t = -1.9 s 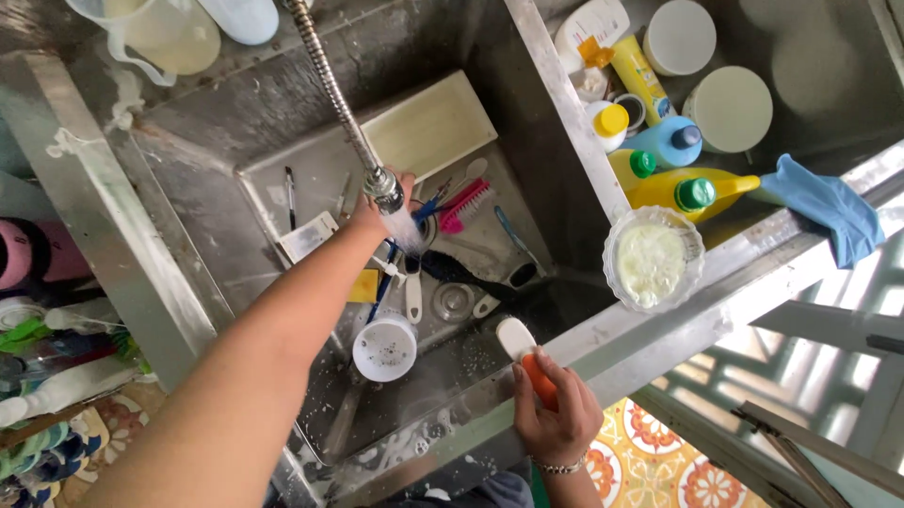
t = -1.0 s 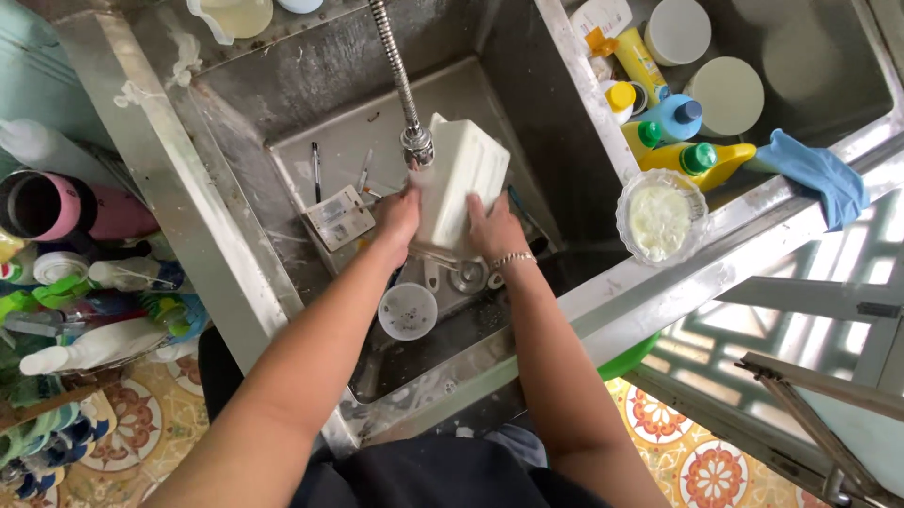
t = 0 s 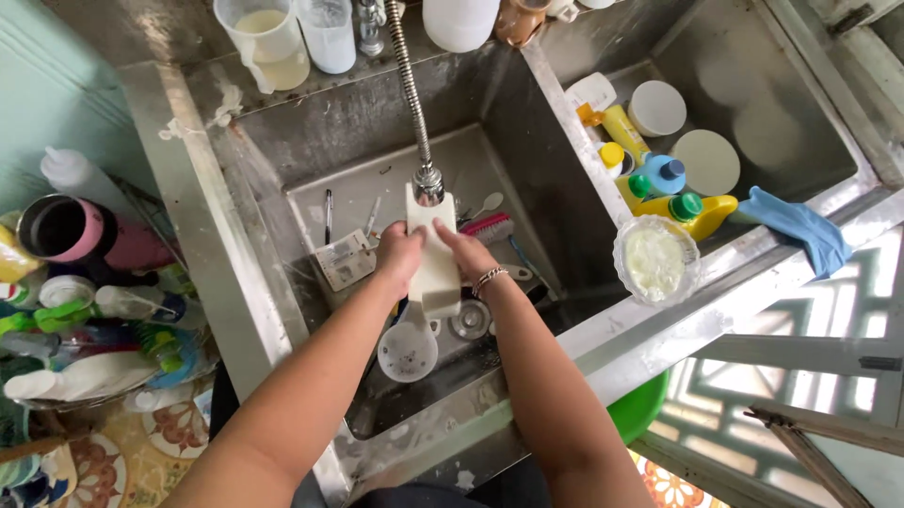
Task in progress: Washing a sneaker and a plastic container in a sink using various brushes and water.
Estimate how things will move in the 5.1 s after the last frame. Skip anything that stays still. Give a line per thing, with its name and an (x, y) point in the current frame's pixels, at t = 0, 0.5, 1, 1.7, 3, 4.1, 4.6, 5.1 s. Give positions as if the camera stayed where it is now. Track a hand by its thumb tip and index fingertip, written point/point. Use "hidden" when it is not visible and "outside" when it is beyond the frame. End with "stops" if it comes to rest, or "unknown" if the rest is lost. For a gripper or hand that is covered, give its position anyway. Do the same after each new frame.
white rectangular plastic container: (434, 251) (428, 249) (458, 230) (497, 192) (452, 193) (453, 181) stops
chrome flexible faucet sprayer: (428, 185) (428, 185) (428, 185) (428, 185) (476, 194) (462, 169) (461, 160) (469, 175)
black pen: (328, 216) (328, 216) (328, 216) (328, 216) (328, 216) (328, 216) (326, 214) (454, 169)
translucent white pen: (373, 214) (373, 214) (373, 214) (373, 214) (373, 214) (364, 213) (337, 198) hidden
left hand: (426, 227)/(429, 228) (444, 255)/(451, 246) (455, 286)/(457, 289) (430, 211)/(439, 219) (483, 214)/(480, 179) (490, 193)/(481, 168) (488, 185)/(479, 164) (481, 196)/(475, 172)
right hand: (437, 222)/(432, 252) (452, 233)/(437, 247) (481, 234)/(479, 233) (506, 211)/(515, 194) (477, 210)/(496, 194) (370, 229)/(378, 231) (337, 216)/(348, 220) (500, 205)/(491, 204)

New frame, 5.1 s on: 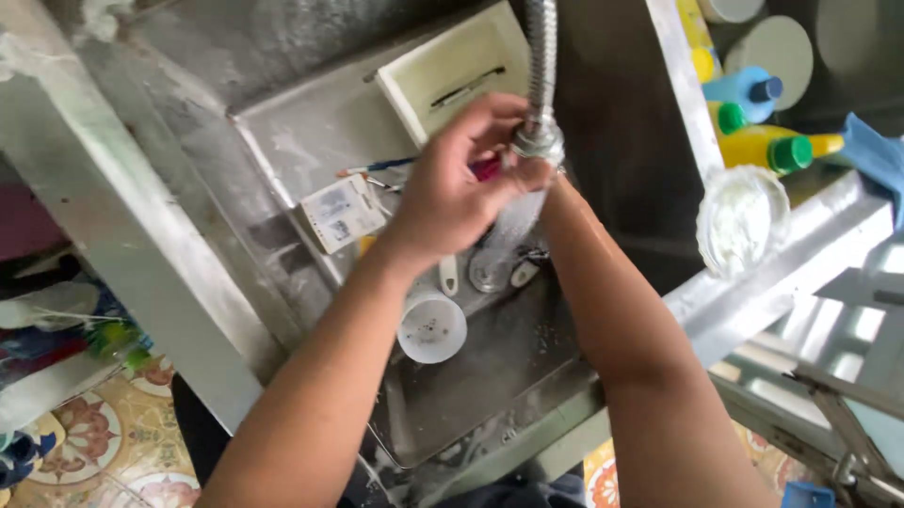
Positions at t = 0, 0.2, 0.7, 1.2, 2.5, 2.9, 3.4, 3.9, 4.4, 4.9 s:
chrome flexible faucet sprayer: (538, 147) (500, 167) (482, 175) (482, 176) (453, 194) (450, 196) (457, 189) (456, 188) (424, 186) (409, 190)
bunch of thin blue paintbrushes: (391, 167) (391, 167) (472, 154) (554, 142) (514, 75) (521, 65) (482, 72) stops
left hand: (550, 175)/(540, 127) (514, 176)/(509, 144) (495, 170)/(490, 149) (496, 169)/(486, 150) (456, 189)/(460, 171) (450, 190)/(452, 173) (452, 182)/(468, 160) (455, 176)/(458, 159) (426, 174)/(436, 155) (413, 178)/(421, 165)
right hand: (529, 114)/(516, 112) (490, 194)/(494, 183) (465, 146)/(448, 147) (484, 160)/(478, 140) (502, 74)/(504, 53) (487, 83)/(502, 59) (450, 109)/(449, 107) (815, 61)/(866, 58) (435, 220)/(451, 187) (411, 211)/(431, 197)

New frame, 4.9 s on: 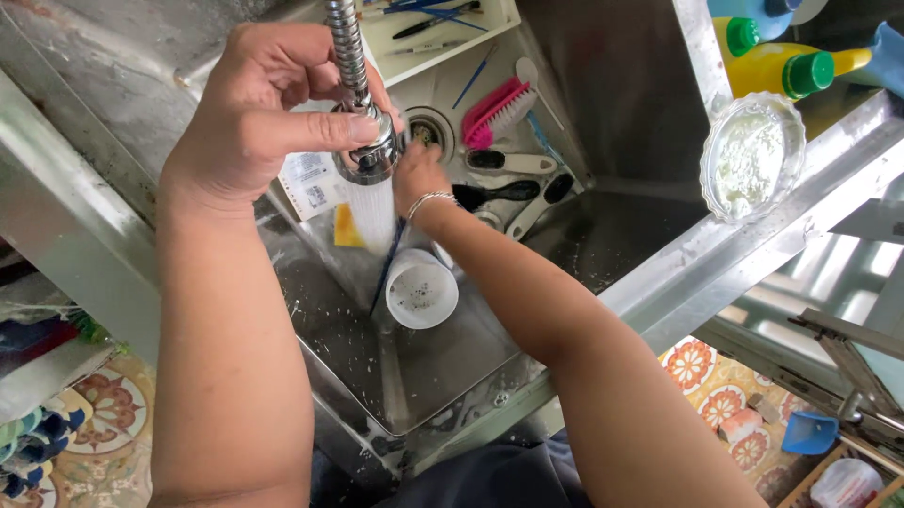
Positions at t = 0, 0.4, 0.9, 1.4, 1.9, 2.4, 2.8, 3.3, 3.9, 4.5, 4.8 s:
chrome flexible faucet sprayer: (364, 145) (363, 162) (373, 167) (383, 161) (386, 154) (396, 154) (390, 153) (394, 152) (399, 155) (419, 149) (420, 151)
slim white toothbrush: hidden (449, 109) (481, 30) outside stops
thin dark blue paintbrush: hidden (420, 122) (449, 28) (453, 6) (458, 16) (458, 16) (458, 16) (458, 16) (458, 16) (458, 16) hidden
small blue paintbrush: (472, 80) (472, 80) (472, 80) (472, 80) (488, 84) (437, 41) (388, 61) stops
white plastic spoon: (527, 73) (527, 73) hidden hidden hidden hidden (527, 89) (532, 48) hidden hidden hidden
light blue toothbrush: (544, 141) (544, 141) (544, 141) (544, 141) (544, 141) (544, 141) (544, 141) (544, 141) (540, 127) (538, 83) (520, 116)
left hand: (367, 131)/(376, 113) (369, 148)/(375, 122) (382, 156)/(390, 132) (396, 156)/(400, 130) (396, 144)/(404, 124) (404, 140)/(413, 120) (399, 139)/(409, 118) (403, 140)/(411, 121) (414, 145)/(421, 118) (434, 135)/(439, 103) (436, 137)/(440, 104)
right hand: (393, 171)/(414, 153) (432, 166)/(442, 150) (506, 82)/(498, 67) (516, 19)/(514, 10) (479, 97)/(503, 96) (470, 77)/(470, 93) (553, 112)/(549, 106) (574, 66)/(571, 64) (537, 135)/(536, 124) (536, 82)/(555, 71) (527, 96)/(533, 101)

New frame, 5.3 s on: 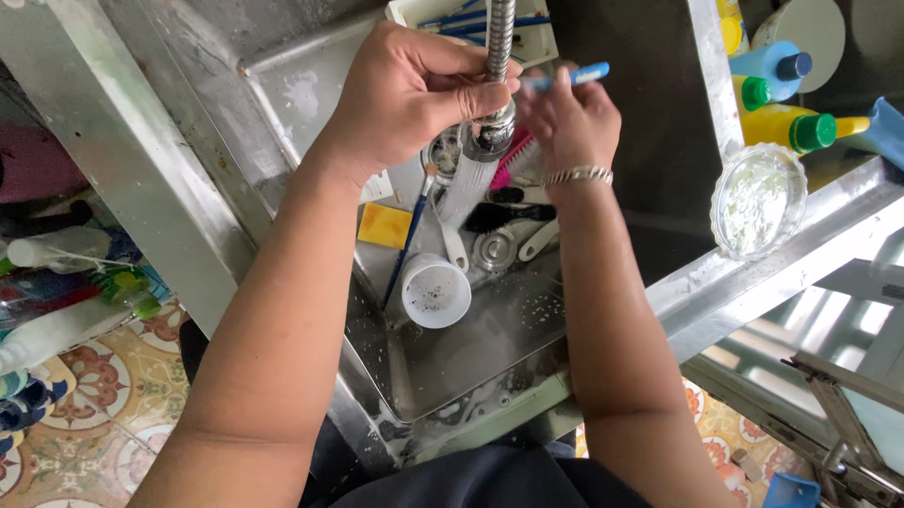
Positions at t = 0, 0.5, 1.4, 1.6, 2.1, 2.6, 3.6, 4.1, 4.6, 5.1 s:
white and orange shoe brush: (518, 195) (518, 195) (518, 195) (518, 195) (518, 195) (487, 200) (485, 202) (494, 211) (528, 38) outside
chrome flexible faucet sprayer: (487, 128) (478, 132) (481, 96) (477, 99) (459, 132) (488, 137) (481, 134) (492, 129) (469, 109) (473, 119)
light blue toothbrush: (558, 79) (556, 54) (551, 7) (530, 85) (520, 95) (536, 83) (520, 75) (536, 56) (503, 100) (499, 29)
pink scrub brush: (508, 159) (508, 159) (508, 159) (508, 159) (508, 159) (508, 159) (508, 159) (508, 159) (508, 136) (507, 124)
left hand: (506, 95)/(511, 74) (509, 91)/(501, 83) outside/(494, 25) (528, 113)/(500, 91) (524, 91)/(473, 132) (523, 109)/(509, 110) (509, 97)/(495, 89) (456, 35)/(492, 90) (488, 108)/(504, 117) (451, 14)/(509, 43)
right hand: (559, 71)/(558, 83) (474, 133)/(493, 138) (559, 5)/outside (531, 76)/(531, 69) (526, 221)/(539, 185) (470, 218)/(463, 194) (477, 189)/(477, 163) (495, 160)/(480, 145) (525, 74)/(520, 54) (489, 139)/(519, 100)

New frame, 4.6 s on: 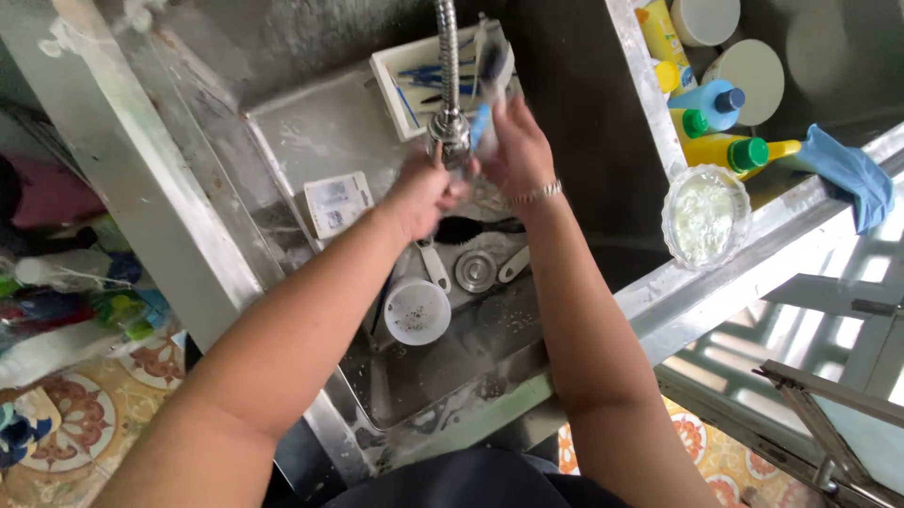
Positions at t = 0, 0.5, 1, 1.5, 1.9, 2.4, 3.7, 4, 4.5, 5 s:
white and orange shoe brush: (492, 78) (505, 23) hidden hidden hidden hidden hidden hidden hidden hidden
light blue toothbrush: (476, 130) (459, 68) (480, 88) stops
pink scrub brush: (484, 157) (482, 154) (458, 201) (451, 196) (483, 116) hidden hidden hidden hidden hidden
long blue paintbrush with orange bristles: (381, 296) (381, 296) (381, 296) (381, 296) (381, 296) (391, 263) (486, 62) stops
large black brush: (473, 229) (473, 229) (473, 229) (473, 229) (473, 229) (473, 229) (473, 229) (485, 219) (455, 223) (432, 225)
left hand: (466, 140)/(480, 147) (426, 57)/(476, 82) (436, 66)/(471, 83) (440, 71)/(468, 92) (446, 75)/(467, 100) (443, 80)/(467, 97) (448, 72)/(470, 90) stops
right hand: (498, 115)/(493, 99) (473, 175)/(499, 141) (449, 239)/(444, 211) (443, 209)/(444, 173) (463, 157)/(460, 135) (441, 197)/(445, 183) (535, 108)/(543, 104) (461, 259)/(444, 218) (440, 250)/(447, 221) (436, 209)/(435, 194)

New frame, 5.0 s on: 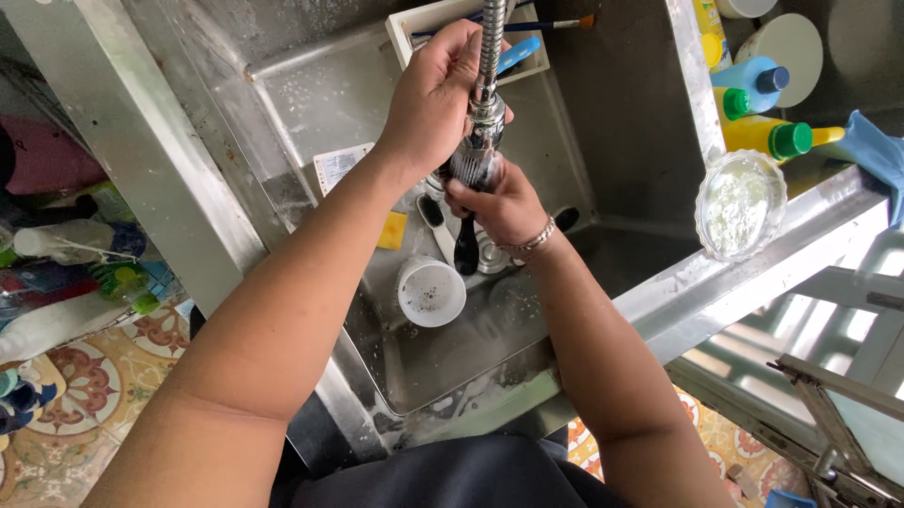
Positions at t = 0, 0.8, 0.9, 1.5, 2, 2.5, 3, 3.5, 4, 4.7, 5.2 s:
light blue toothbrush: (514, 55) (522, 57) (523, 58) (522, 50) (516, 59) (523, 48) (515, 39) (514, 41) (522, 39) (522, 45) (520, 63)
large black brush: (469, 212) (530, 88) (546, 69) hidden hidden outside stops
white-handled brush with black bristles: (555, 227) (555, 227) (555, 227) (555, 227) (493, 211) (436, 196) (452, 174) (463, 163) (508, 9) hidden hidden
white-handled brush with black bristles: (439, 230) (439, 230) (439, 230) (439, 230) (439, 230) (431, 193) (439, 199) (445, 184) (508, 22) (426, 28) hidden
yellow sponge: (391, 230) (391, 230) (391, 230) (391, 230) (391, 230) (391, 230) (391, 230) (391, 230) (391, 230) (391, 229) (433, 33)
left hand: (478, 36)/(504, 56) (486, 39)/(510, 57) (488, 38)/(514, 57) (484, 35)/(499, 65) (477, 41)/(493, 69) (493, 30)/(501, 63) (487, 32)/(498, 57) (486, 30)/(497, 55) (491, 29)/(501, 57) (493, 38)/(503, 49) (495, 59)/(502, 68)
right hand: (453, 188)/(451, 171) (502, 102)/(494, 86) (523, 78)/(514, 68) (528, 174)/(542, 169) (478, 198)/(479, 186) (432, 206)/(423, 174) (444, 205)/(488, 115) (457, 183)/(458, 144) (526, 40)/(521, 43) (358, 228)/(352, 205) (383, 220)/(374, 203)

